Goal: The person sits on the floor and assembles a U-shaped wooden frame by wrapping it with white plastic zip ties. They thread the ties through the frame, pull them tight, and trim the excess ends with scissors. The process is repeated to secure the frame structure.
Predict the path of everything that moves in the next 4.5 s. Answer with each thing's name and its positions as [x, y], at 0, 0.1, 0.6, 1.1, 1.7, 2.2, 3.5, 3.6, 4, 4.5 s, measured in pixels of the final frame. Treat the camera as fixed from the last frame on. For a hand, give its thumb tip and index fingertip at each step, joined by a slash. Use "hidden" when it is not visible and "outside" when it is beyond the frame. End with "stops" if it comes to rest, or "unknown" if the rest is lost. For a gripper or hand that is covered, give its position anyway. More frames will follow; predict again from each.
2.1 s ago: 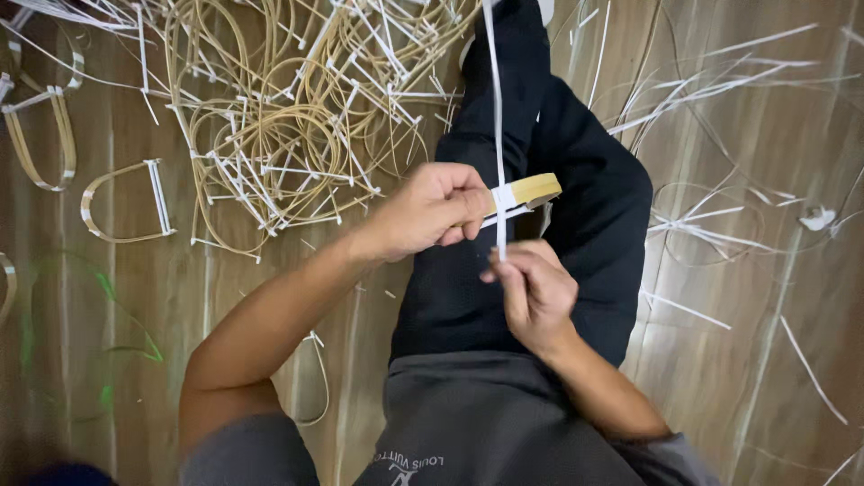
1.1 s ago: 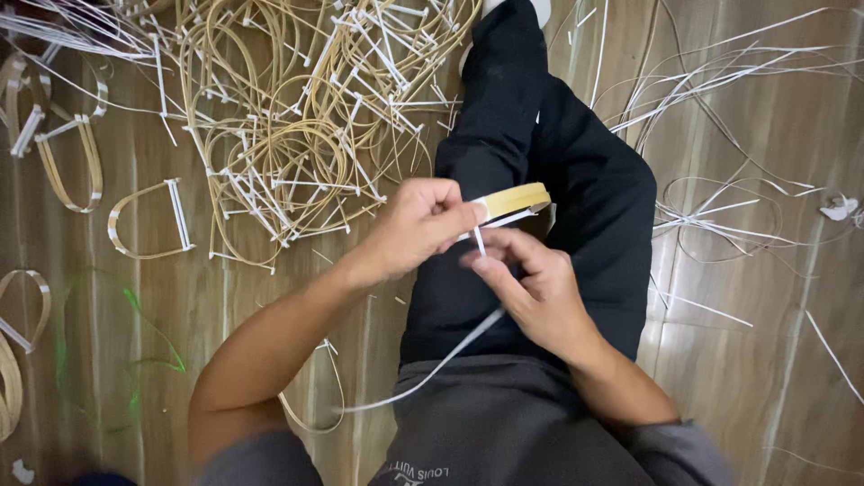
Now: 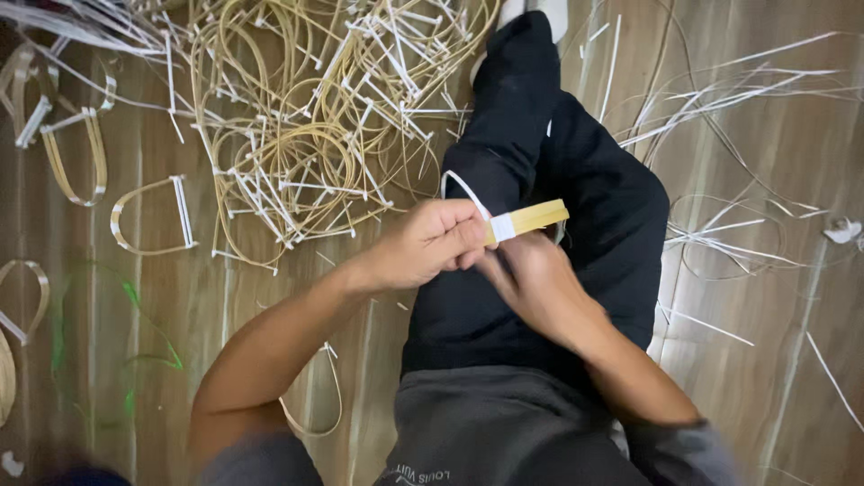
U-shaped wooden frame: [518, 223] [519, 219] [492, 206] [506, 205] [508, 223] [507, 222] [510, 241] [511, 238] [521, 233] [517, 231]
white plastic strip: [456, 180] [459, 175] [472, 169] [513, 158] [612, 187] [510, 283] [585, 158] [544, 143] [631, 179] [609, 200]
left hand: [484, 226]/[489, 248] [487, 223]/[485, 248] [477, 206]/[485, 221] [474, 201]/[480, 223] [500, 237]/[497, 216] [503, 229]/[501, 213] [518, 244]/[517, 223] [523, 241]/[508, 228] [518, 242]/[515, 223] [515, 245]/[509, 216]
right hand: [476, 258]/[479, 237] [513, 299]/[510, 261] [527, 218]/[517, 226] [548, 232]/[545, 236] [490, 237]/[489, 238] [463, 325]/[448, 310] [517, 240]/[517, 200] [514, 231]/[508, 209] [557, 203]/[542, 197] [547, 265]/[528, 261]

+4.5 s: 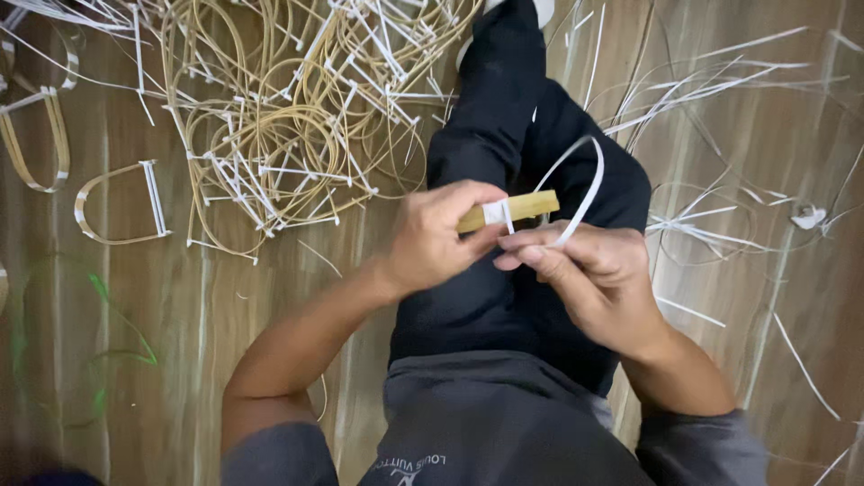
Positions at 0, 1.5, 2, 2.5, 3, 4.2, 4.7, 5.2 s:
U-shaped wooden frame: [505, 211] [517, 213] [516, 216] [511, 224] [500, 218] [513, 229] [506, 213] [493, 191]
white plastic strip: [595, 175] [564, 240] [559, 243] [541, 228] [498, 292] [531, 146] [532, 156] [558, 338]
left hand: [503, 225]/[496, 196] [491, 212]/[484, 227] [491, 215]/[481, 231] [496, 236]/[489, 213] [489, 225]/[480, 203] [497, 236]/[490, 214] [497, 223]/[486, 203] [485, 206]/[473, 184]
right hand: [535, 243]/[516, 240] [496, 287]/[474, 281] [483, 286]/[463, 279] [468, 247]/[468, 248] [486, 391]/[460, 364] [522, 264]/[532, 213] [557, 281]/[570, 236] [693, 233]/[726, 174]

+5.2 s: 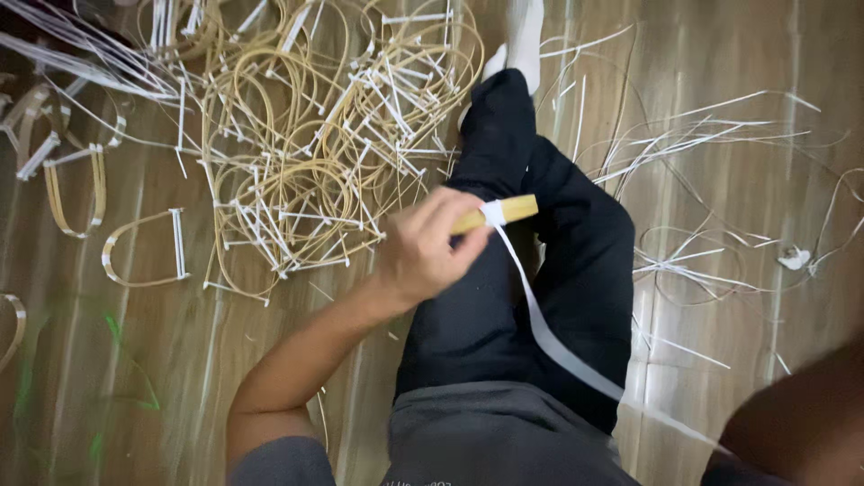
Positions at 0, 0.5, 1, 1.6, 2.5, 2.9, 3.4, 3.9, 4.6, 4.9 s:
U-shaped wooden frame: [494, 212] [499, 217] [409, 164] [521, 242] [517, 262] [518, 249] stops
white plastic strip: [560, 354] [541, 267] [522, 242] [642, 29] [612, 103] [667, 73] [527, 190] [525, 175] [554, 141] [584, 134]
left hand: [487, 225]/[476, 206] [497, 236]/[489, 217] [398, 177]/[383, 153] [514, 246]/[506, 227] [524, 268]/[514, 246] [516, 255]/[507, 237] stops
right hand: [679, 251]/[703, 198] [544, 283]/[540, 229] [613, 300]/[613, 305] [565, 227]/[596, 214] [549, 243]/[561, 210] [540, 260]/[572, 230] [533, 266]/[556, 248] [532, 265]/[548, 251] [526, 258]/[559, 245] [524, 268]/[538, 245]

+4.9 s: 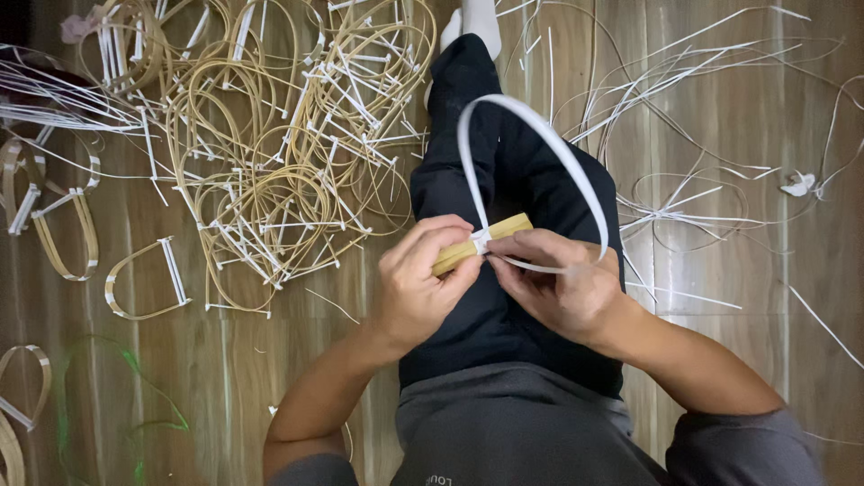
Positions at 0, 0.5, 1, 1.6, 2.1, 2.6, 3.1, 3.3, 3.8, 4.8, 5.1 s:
U-shaped wooden frame: [481, 242] [478, 243] [479, 242] [481, 243] [479, 243] [483, 252] [478, 263] [480, 262] [492, 264] [497, 273] [495, 273]
white plastic strip: [527, 115] [440, 156] [476, 154] [495, 146] [525, 122] [589, 115] [525, 80] [603, 363] [555, 169] [480, 155] [441, 207]
left hand: [477, 253]/[466, 235] [478, 253]/[468, 235] [476, 253]/[464, 232] [476, 254]/[468, 235] [474, 254]/[461, 237] [476, 262]/[468, 247] [480, 269]/[471, 249] [478, 272]/[471, 249] [481, 279]/[475, 257] [484, 288]/[496, 275] [487, 284]/[498, 273]
right hand: [492, 261]/[500, 238] [489, 252]/[508, 226] [491, 255]/[521, 241] [492, 258]/[503, 243] [488, 263]/[511, 248] [491, 271]/[513, 250] [504, 266]/[518, 217] [505, 243]/[501, 209] [642, 71]/[640, 69] [524, 219]/[522, 159] [512, 242]/[500, 181]

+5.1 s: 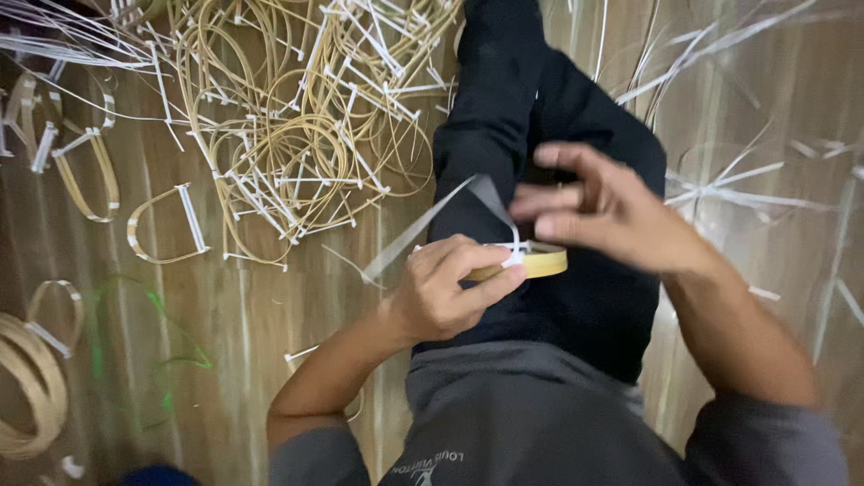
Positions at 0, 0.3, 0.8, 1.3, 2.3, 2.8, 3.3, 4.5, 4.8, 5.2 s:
U-shaped wooden frame: [521, 265] [522, 264] [516, 263] [515, 252] [523, 260] [518, 254] [516, 262] [510, 254] [508, 255] [468, 218]
white plastic strip: [466, 185] [477, 219] [558, 178] [638, 248] [646, 273] [574, 263] [530, 214] [388, 395] [392, 403] [278, 348]
left hand: [511, 275]/[525, 266] [510, 277]/[527, 267] [511, 273]/[504, 259] [500, 261]/[512, 244] [528, 276]/[513, 250] [518, 263]/[502, 236] [518, 272]/[504, 239] [504, 282]/[493, 273] [504, 287]/[492, 277] [324, 340]/[309, 318]
right hand: [544, 227]/[536, 153] [561, 213]/[563, 148] [548, 253]/[568, 198] [552, 289]/[570, 256] [525, 270]/[527, 274] [578, 301]/[569, 248] [527, 234]/[524, 186] [524, 266]/[534, 207] [522, 268]/[534, 206] [502, 228]/[504, 179]

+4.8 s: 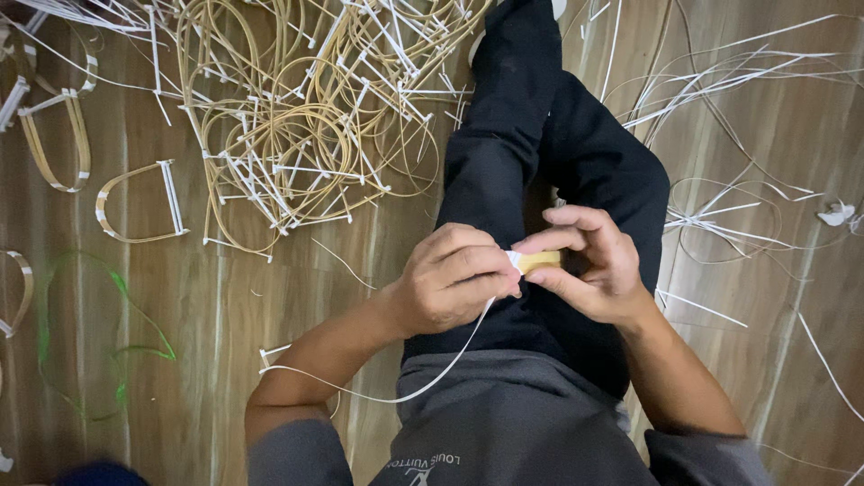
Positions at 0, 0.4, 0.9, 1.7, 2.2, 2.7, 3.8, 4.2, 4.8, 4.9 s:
U-shaped wooden frame: [524, 261] [482, 222] [475, 211] [471, 219] [458, 230] [454, 231] [447, 242] [446, 242] stops
white plastic strip: [401, 400] [292, 334] [587, 120] [468, 353] [474, 380] [505, 385] [498, 400] [497, 401] [497, 406] [513, 408]
left hand: [519, 291]/[512, 280] [338, 330]/[328, 305] [457, 250]/[461, 246] [462, 257]/[461, 242] [452, 259]/[450, 251] [447, 269]/[439, 266] [439, 279]/[429, 275] [441, 277]/[429, 275] [441, 273]/[434, 272] [439, 284]/[433, 277]
right hand: [532, 276]/[552, 216] [514, 235]/[523, 187] [503, 217]/[512, 181] [492, 229]/[505, 191] [473, 240]/[485, 206] [469, 242]/[483, 208] [462, 256]/[473, 221] [459, 258]/[470, 226] [457, 267]/[461, 241] [457, 269]/[463, 241]

